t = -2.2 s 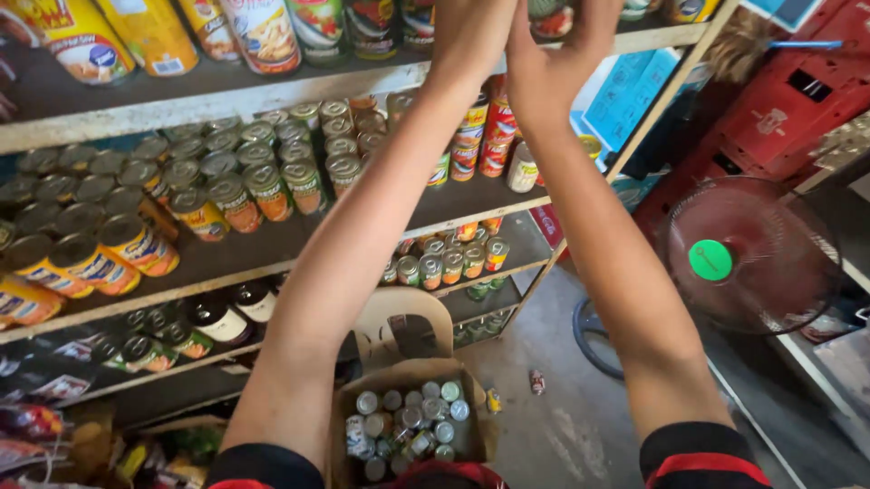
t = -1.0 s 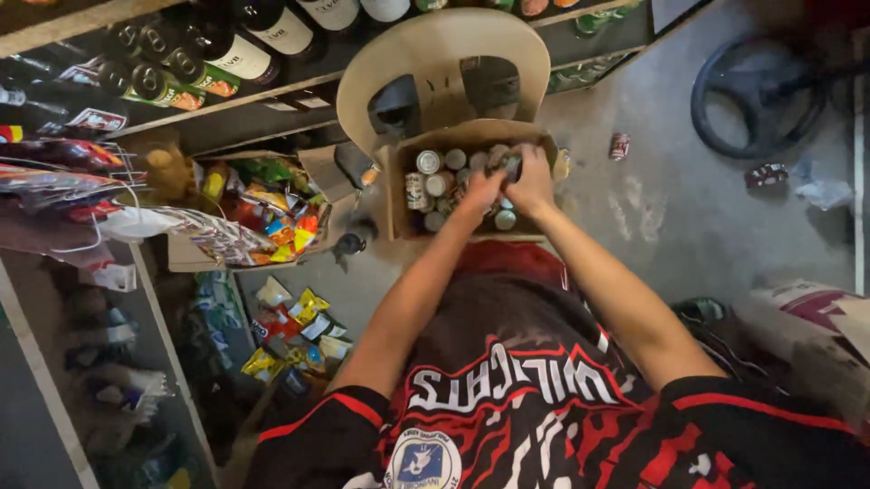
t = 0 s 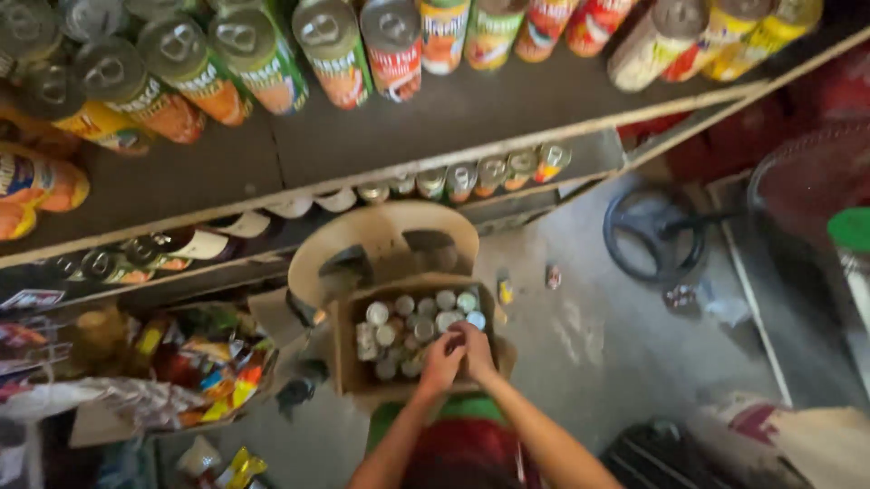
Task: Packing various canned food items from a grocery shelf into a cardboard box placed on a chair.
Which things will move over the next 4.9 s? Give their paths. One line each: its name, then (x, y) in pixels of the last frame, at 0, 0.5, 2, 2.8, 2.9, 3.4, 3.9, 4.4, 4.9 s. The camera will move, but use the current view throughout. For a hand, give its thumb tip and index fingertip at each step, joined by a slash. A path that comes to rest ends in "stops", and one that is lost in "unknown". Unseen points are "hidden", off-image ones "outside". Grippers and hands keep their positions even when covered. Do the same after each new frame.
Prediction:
light green 555 sardine can: hidden outside outside (405, 316) (405, 331) (425, 354) (419, 361) (419, 361) hidden
left hand: (463, 343)/(465, 330) (456, 95)/(454, 74) outside (422, 307)/(397, 284) (419, 328)/(403, 313) (432, 366)/(443, 367) (407, 376)/(421, 379) (387, 368)/(387, 364) (302, 217)/(289, 186)
right hand: (452, 338)/(451, 329) (467, 107)/(497, 74) outside (411, 324)/(427, 295) (410, 347)/(423, 319) (430, 381)/(433, 356) (412, 400)/(408, 381) (381, 401)/(376, 385) (294, 220)/(288, 195)

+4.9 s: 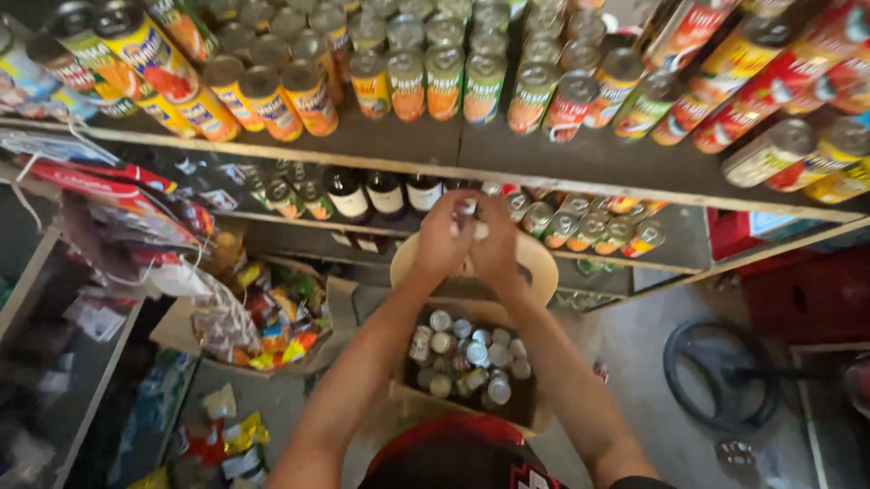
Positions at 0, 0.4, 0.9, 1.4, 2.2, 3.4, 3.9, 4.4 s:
red tuna can: (571, 106) (573, 100) (575, 94) (581, 124) (487, 327) (452, 404) (452, 380) (452, 380)
green and orange Fresca tuna can: (531, 98) (531, 98) (531, 98) (531, 98) (531, 98) (531, 98) (531, 98) (512, 88)
left hand: (467, 219)/(470, 195) (553, 114)/(557, 73) (553, 114)/(565, 78) (559, 140)/(564, 100) (476, 331)/(477, 321) (464, 373)/(463, 369) (480, 247)/(482, 226) (513, 108)/(505, 65)
right hand: (464, 218)/(471, 199) (554, 111)/(582, 68) (555, 111)/(581, 97) (560, 135)/(614, 112) (480, 328)/(498, 312) (447, 384)/(445, 372) (482, 245)/(488, 226) (516, 110)/(558, 73)

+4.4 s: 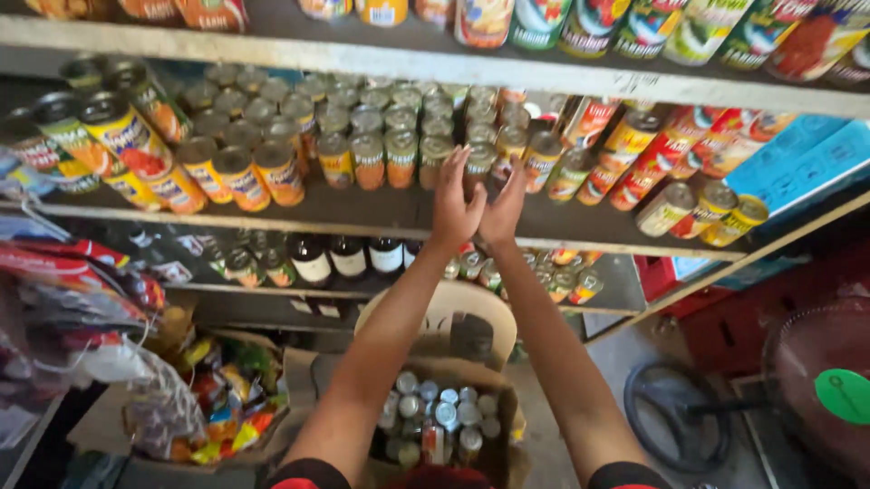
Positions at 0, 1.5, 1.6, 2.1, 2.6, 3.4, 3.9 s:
green and orange Fresca tuna can: (477, 168) (467, 331) (459, 354) (430, 432) (422, 437) hidden hidden
left hand: (479, 185)/(470, 150) (469, 341)/(453, 310) (463, 366)/(452, 338) (445, 435)/(422, 412) (447, 438)/(441, 431) (441, 272)/(438, 247) (433, 171)/(425, 149)
right hand: (480, 185)/(514, 155) (465, 342)/(479, 323) (458, 361)/(467, 345) (425, 451)/(439, 431) (414, 458)/(423, 440) (436, 272)/(442, 249) (433, 169)/(470, 132)

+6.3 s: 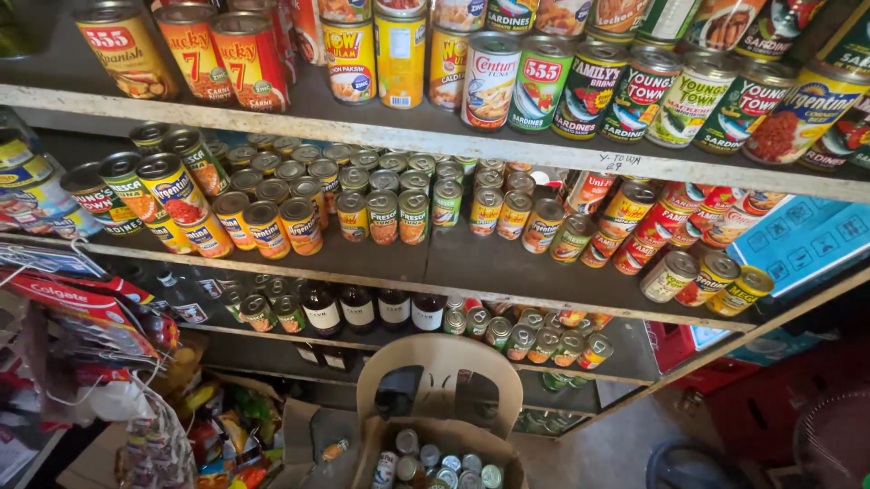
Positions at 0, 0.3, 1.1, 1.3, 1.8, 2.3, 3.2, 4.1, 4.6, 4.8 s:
green and orange Fresca tuna can: (413, 217) (413, 217) (413, 217) (413, 217) (409, 208) (424, 217) (432, 466) hidden hidden hidden

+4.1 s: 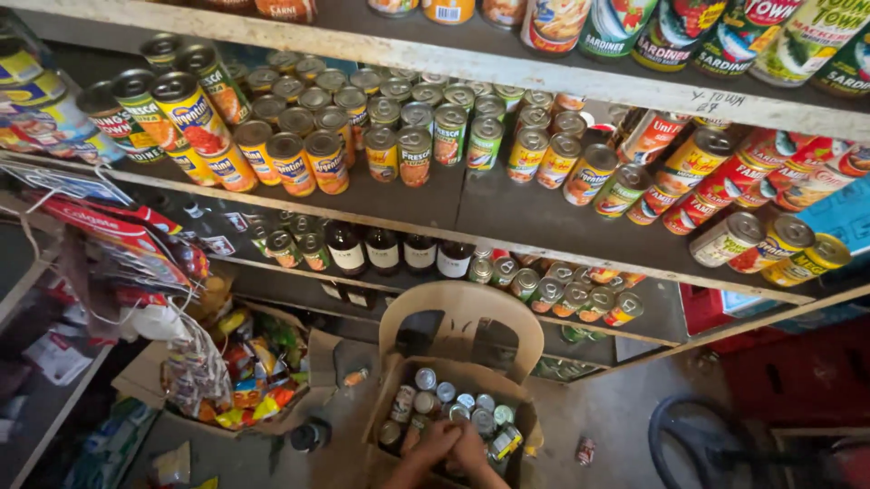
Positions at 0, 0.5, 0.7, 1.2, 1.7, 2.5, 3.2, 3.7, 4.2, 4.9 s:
green and orange Fresca tuna can: (450, 134) (450, 134) (450, 134) (458, 117) (458, 121) (490, 166) (478, 412) (471, 428) (471, 419) hidden
left hand: (469, 421)/(471, 417) (479, 219)/(482, 204) (471, 171)/(468, 145) (448, 164)/(432, 141) (447, 168)/(432, 149) (462, 184)/(454, 158) (496, 410)/(479, 396) (490, 434)/(488, 439) (479, 414)/(480, 410) (439, 174)/(432, 149)
right hand: (449, 431)/(452, 420) (472, 218)/(473, 204) (472, 169)/(481, 148) (442, 166)/(458, 131) (437, 161)/(465, 113) (457, 179)/(482, 165) (472, 405)/(486, 401) (463, 433)/(475, 414) (452, 427)/(464, 418) (441, 175)/(454, 136)

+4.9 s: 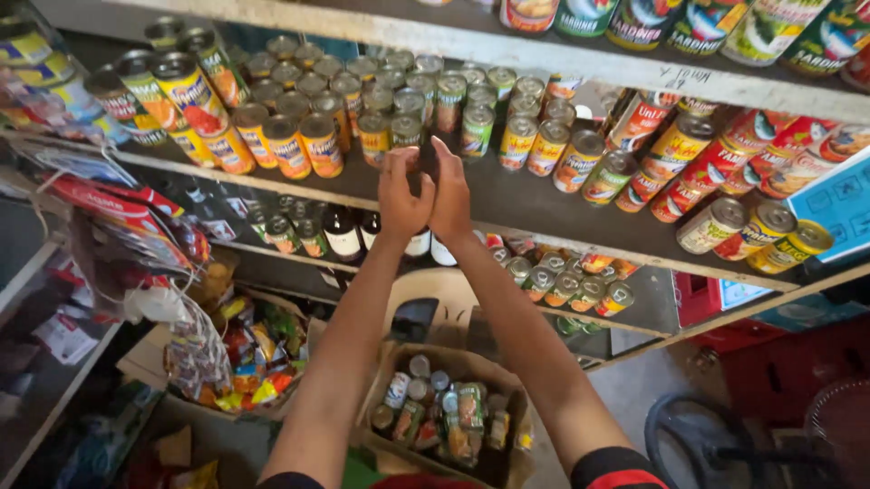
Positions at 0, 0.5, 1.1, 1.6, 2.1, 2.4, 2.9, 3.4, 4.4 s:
green and red-orange Fresca tuna can: (405, 136) (420, 136) (445, 211) (455, 388) (437, 439) hidden hidden hidden hidden
left hand: (425, 174)/(417, 149) (417, 157)/(403, 124) (418, 215)/(423, 201) (458, 380)/(456, 388) (454, 442)/(452, 430) (465, 441)/(467, 428) (454, 435)/(456, 436) (410, 260)/(407, 239) (359, 148)/(337, 116)
right hand: (425, 175)/(437, 136) (422, 153)/(430, 118) (428, 229)/(459, 204) (457, 385)/(475, 366) (430, 445)/(445, 419) (442, 446)/(449, 422) (437, 447)/(445, 430) (404, 259)/(404, 240) (362, 147)/(366, 132)

